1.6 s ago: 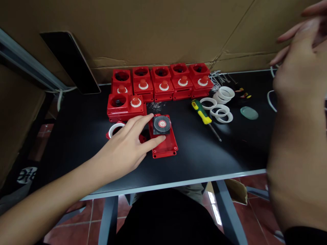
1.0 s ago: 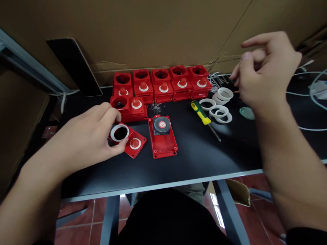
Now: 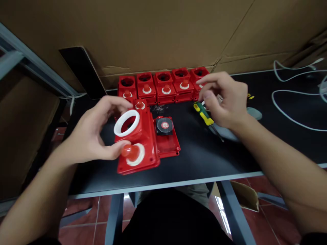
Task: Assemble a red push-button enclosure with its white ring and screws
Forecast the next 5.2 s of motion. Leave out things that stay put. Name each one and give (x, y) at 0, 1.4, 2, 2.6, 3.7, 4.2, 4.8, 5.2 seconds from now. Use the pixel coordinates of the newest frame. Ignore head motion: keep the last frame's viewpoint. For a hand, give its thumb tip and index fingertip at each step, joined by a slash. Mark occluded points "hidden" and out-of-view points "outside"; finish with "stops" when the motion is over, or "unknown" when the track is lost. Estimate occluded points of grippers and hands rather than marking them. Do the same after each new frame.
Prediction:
red enclosure cover with white ring and button: (136, 140) (167, 135) stops
red enclosure base with black module: (167, 139) (167, 139) (167, 139) (167, 139) (167, 139) (167, 139) (167, 139) (168, 155)
left hand: (134, 143)/(132, 116) (162, 138)/(153, 111) (164, 138)/(155, 114) (165, 138)/(156, 117) (164, 137)/(161, 117) (166, 140)/(161, 115) (138, 131)/(150, 113) (141, 132)/(152, 114)
right hand: (201, 96)/(195, 88) (170, 137)/(171, 116) (170, 136)/(171, 116) (171, 135)/(170, 118) (171, 136)/(169, 119) (172, 137)/(170, 115) (187, 161)/(187, 142) (181, 158)/(190, 145)

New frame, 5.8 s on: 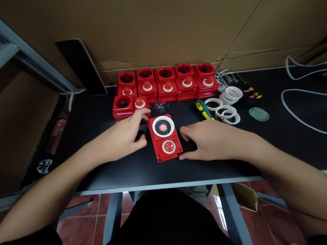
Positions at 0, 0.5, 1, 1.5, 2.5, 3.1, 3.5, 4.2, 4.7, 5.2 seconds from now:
red enclosure cover with white ring and button: (166, 137) (159, 134) (155, 133) (154, 133) (158, 133) stops
red enclosure base with black module: (167, 144) (157, 143) (154, 143) (154, 142) (158, 142) stops
green and yellow screwdriver: (205, 112) (205, 112) (205, 112) (205, 112) (205, 112) (205, 112) (205, 112) (205, 112) (208, 119) (315, 46)
clear round disc: (163, 127) (152, 129) (148, 127) (146, 128) (151, 129) stops
stack of white rings: (231, 95) (231, 95) (231, 95) (231, 95) (230, 95) (235, 109) stops
left hand: (143, 136)/(152, 115) (140, 143)/(144, 121) (139, 146)/(137, 131) (140, 146)/(140, 126) (146, 147)/(143, 126) (145, 148)/(142, 128) (144, 148)/(142, 128) (145, 148)/(140, 129) stops
right hand: (181, 156)/(190, 143) (179, 138)/(189, 138) (177, 133)/(185, 136) (232, 127)/(239, 133) (244, 79)/(234, 84) (245, 79)/(246, 93) (235, 88)/(232, 90) (222, 89)/(235, 98) (193, 112)/(206, 112) (298, 37)/(317, 35)

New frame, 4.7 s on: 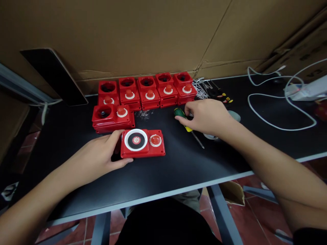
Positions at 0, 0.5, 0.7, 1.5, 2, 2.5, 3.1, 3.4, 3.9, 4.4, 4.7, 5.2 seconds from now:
green and yellow screwdriver: (188, 127) (260, 64) (243, 69) (230, 76) (234, 74) (239, 72) (237, 72) (236, 73) (233, 74) (238, 72) (226, 80) (187, 100)
small silver screw: hidden hidden hidden hidden hidden hidden hidden hidden hidden hidden (192, 110) (172, 129)
right hand: (176, 118)/(189, 118) (250, 55)/(263, 54) (233, 65)/(256, 57) (221, 78)/(235, 65) (223, 76)/(241, 61) (228, 70)/(249, 57) (227, 70)/(248, 57) (225, 69)/(246, 58) (224, 75)/(242, 61) (224, 69)/(246, 58) (221, 74)/(230, 68) (195, 86)/(197, 91)

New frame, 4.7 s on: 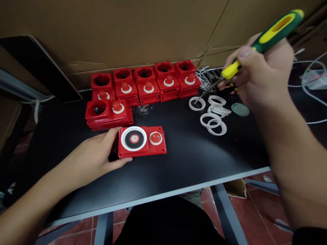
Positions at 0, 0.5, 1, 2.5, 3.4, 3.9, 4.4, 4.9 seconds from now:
green and yellow screwdriver: (240, 64) (200, 90) (189, 90) (188, 100) (188, 100) (187, 101) (191, 103) (191, 103)
small silver screw: (195, 103) (172, 126) (162, 122) (161, 127) (162, 128) (159, 128) stops
right hand: (231, 59)/(241, 52) (200, 75)/(201, 81) (185, 70)/(190, 82) (184, 87)/(191, 94) (185, 88)/(188, 95) (185, 91)/(194, 92) (188, 95)/(195, 95) (187, 97)/(195, 95)

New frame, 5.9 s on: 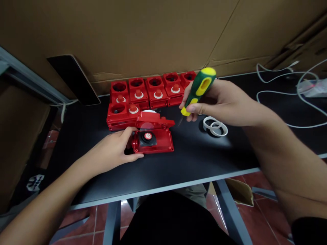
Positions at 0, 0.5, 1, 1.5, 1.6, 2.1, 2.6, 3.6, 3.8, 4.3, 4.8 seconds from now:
red enclosure cover with white ring and button: (154, 120) (159, 117) (156, 114) (155, 113) (155, 111) (163, 106) (170, 116) stops
green and yellow screwdriver: (192, 99) (184, 104) (178, 111) (175, 117) (177, 119) (194, 103) (193, 94) (188, 99) (187, 98) stops
clear round disc: (147, 129) (147, 129) (147, 129) (147, 129) (147, 129) (147, 129) (147, 129) (150, 139) stops
left hand: (142, 154)/(136, 137) (141, 156)/(138, 137) (141, 157)/(138, 136) (140, 157)/(138, 136) (140, 157)/(138, 136) (143, 159)/(137, 135) (136, 132)/(142, 128) (141, 146)/(149, 145) (142, 147)/(152, 147) (140, 149)/(145, 147) (141, 146)/(145, 146)
right hand: (182, 116)/(186, 106) (174, 112)/(181, 110) (171, 121)/(173, 113) (175, 119)/(170, 116) (176, 118)/(171, 115) (183, 108)/(183, 105) (176, 109)/(185, 105) (174, 112)/(182, 109) (174, 111)/(182, 108) (175, 110)/(184, 109) (174, 109)/(187, 107)

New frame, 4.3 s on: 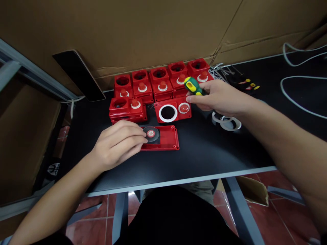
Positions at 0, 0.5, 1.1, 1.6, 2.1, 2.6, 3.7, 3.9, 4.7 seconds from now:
red enclosure cover with white ring and button: (173, 111) (173, 109) (165, 107) (153, 120) (152, 122) (150, 118) (115, 89) (108, 87) (148, 127)
green and yellow screwdriver: (195, 88) (196, 86) (210, 90) (196, 108) (190, 109) (193, 103) (196, 96) (200, 91) (196, 115)
left hand: (143, 143)/(148, 141) (143, 141)/(147, 141) (157, 143)/(143, 72) (156, 140)/(145, 104) (154, 140)/(138, 104) (155, 145)/(135, 105) (88, 90)/(128, 101) (83, 91)/(125, 97) (162, 153)/(120, 127)
right hand: (180, 103)/(190, 101) (179, 101)/(193, 98) (189, 95)/(203, 101) (183, 102)/(193, 113) (175, 121)/(188, 120) (175, 120)/(179, 115) (176, 105)/(183, 108) (182, 99)/(187, 102) (170, 144)/(164, 121)

